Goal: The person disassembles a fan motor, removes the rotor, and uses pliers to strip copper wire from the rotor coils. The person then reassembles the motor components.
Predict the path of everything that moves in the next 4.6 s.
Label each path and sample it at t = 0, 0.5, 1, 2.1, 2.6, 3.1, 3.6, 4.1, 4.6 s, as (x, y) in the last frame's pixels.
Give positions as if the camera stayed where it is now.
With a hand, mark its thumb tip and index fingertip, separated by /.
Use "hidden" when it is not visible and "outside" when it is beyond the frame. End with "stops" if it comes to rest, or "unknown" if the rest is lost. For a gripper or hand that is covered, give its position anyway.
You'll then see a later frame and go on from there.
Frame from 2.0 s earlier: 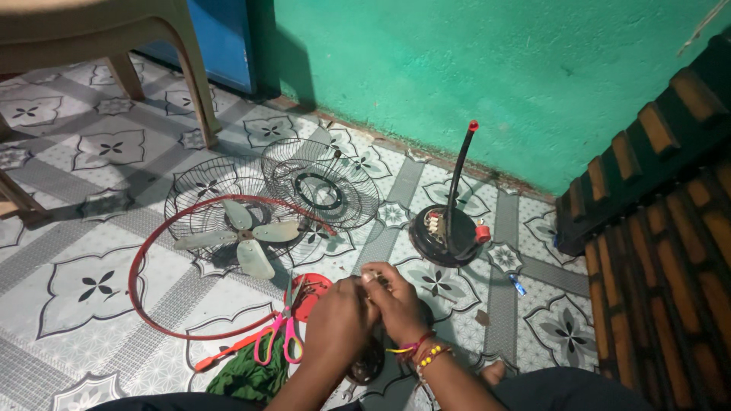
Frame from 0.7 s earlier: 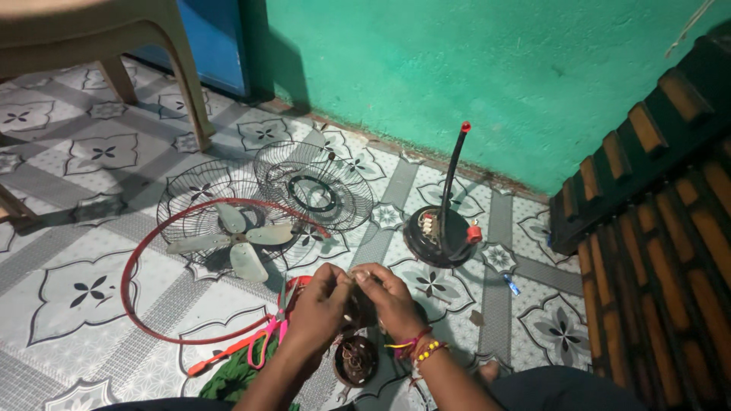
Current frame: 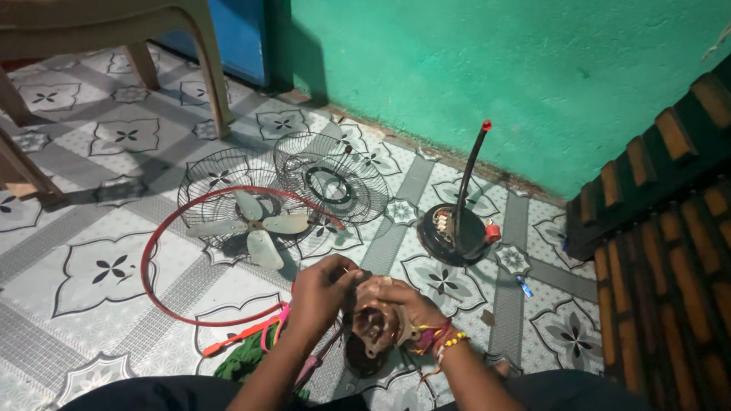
fan motor stator with copper coils: (377, 322) (385, 303) (379, 296) stops
left hand: (360, 275)/(355, 273) (379, 302)/(375, 299) (375, 299)/(366, 298) (375, 296)/(361, 292) (374, 294)/(354, 289) (371, 292)/(364, 280) (375, 297)/(358, 293) (374, 306)/(374, 295) (376, 302)/(370, 293)
right hand: (377, 287)/(362, 289) (389, 279)/(378, 273) (380, 280)/(372, 274) (376, 280)/(373, 280) (365, 278)/(364, 273) (372, 273)/(369, 271) (368, 282)/(364, 277) (391, 264)/(375, 270) (387, 268)/(375, 272)

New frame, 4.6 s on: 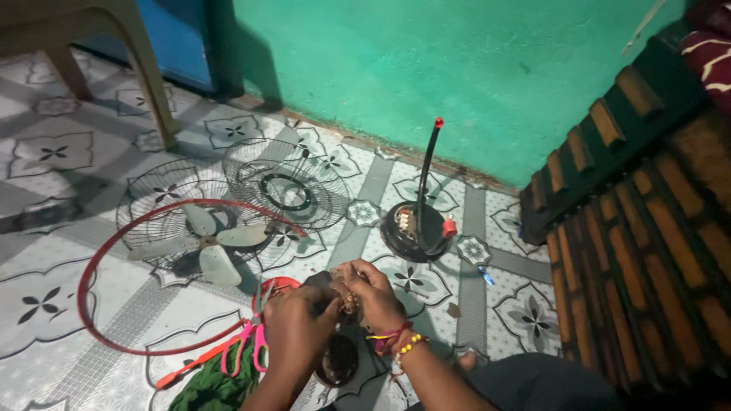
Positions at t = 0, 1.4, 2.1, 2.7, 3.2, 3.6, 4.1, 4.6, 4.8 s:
fan motor stator with copper coils: (343, 297) (331, 311) (357, 321) (358, 318) (354, 298) (336, 329) (348, 306) (345, 298) (348, 295)
left hand: (339, 304)/(332, 295) (320, 279)/(312, 271) (347, 283)/(338, 283) (363, 305)/(354, 292) (326, 290)/(324, 287) (297, 257)/(299, 258) (340, 305)/(332, 305) (339, 300)/(333, 300) (340, 301)/(331, 290)
right hand: (349, 269)/(338, 274) (341, 276)/(328, 284) (375, 253)/(354, 261) (369, 270)/(339, 280) (367, 273)/(353, 275) (335, 303)/(324, 307) (351, 277)/(340, 279) (352, 275)/(344, 274) (346, 279)/(344, 275)

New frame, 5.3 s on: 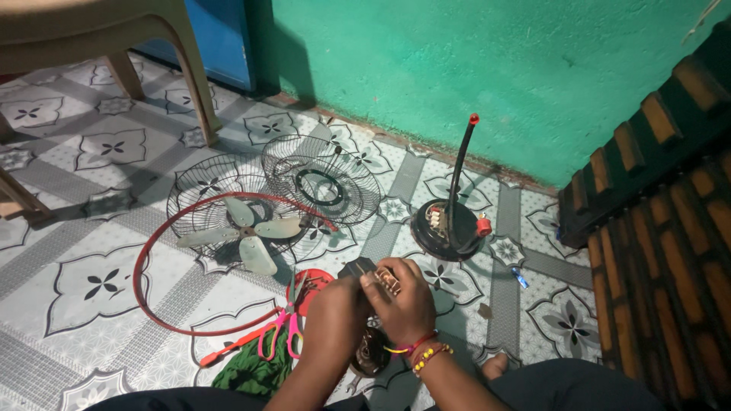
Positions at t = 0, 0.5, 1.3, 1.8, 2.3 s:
right hand: (366, 278)/(381, 266) (356, 289)/(369, 278) (375, 268)/(378, 269) (360, 279)/(371, 274) (363, 278)/(369, 276)

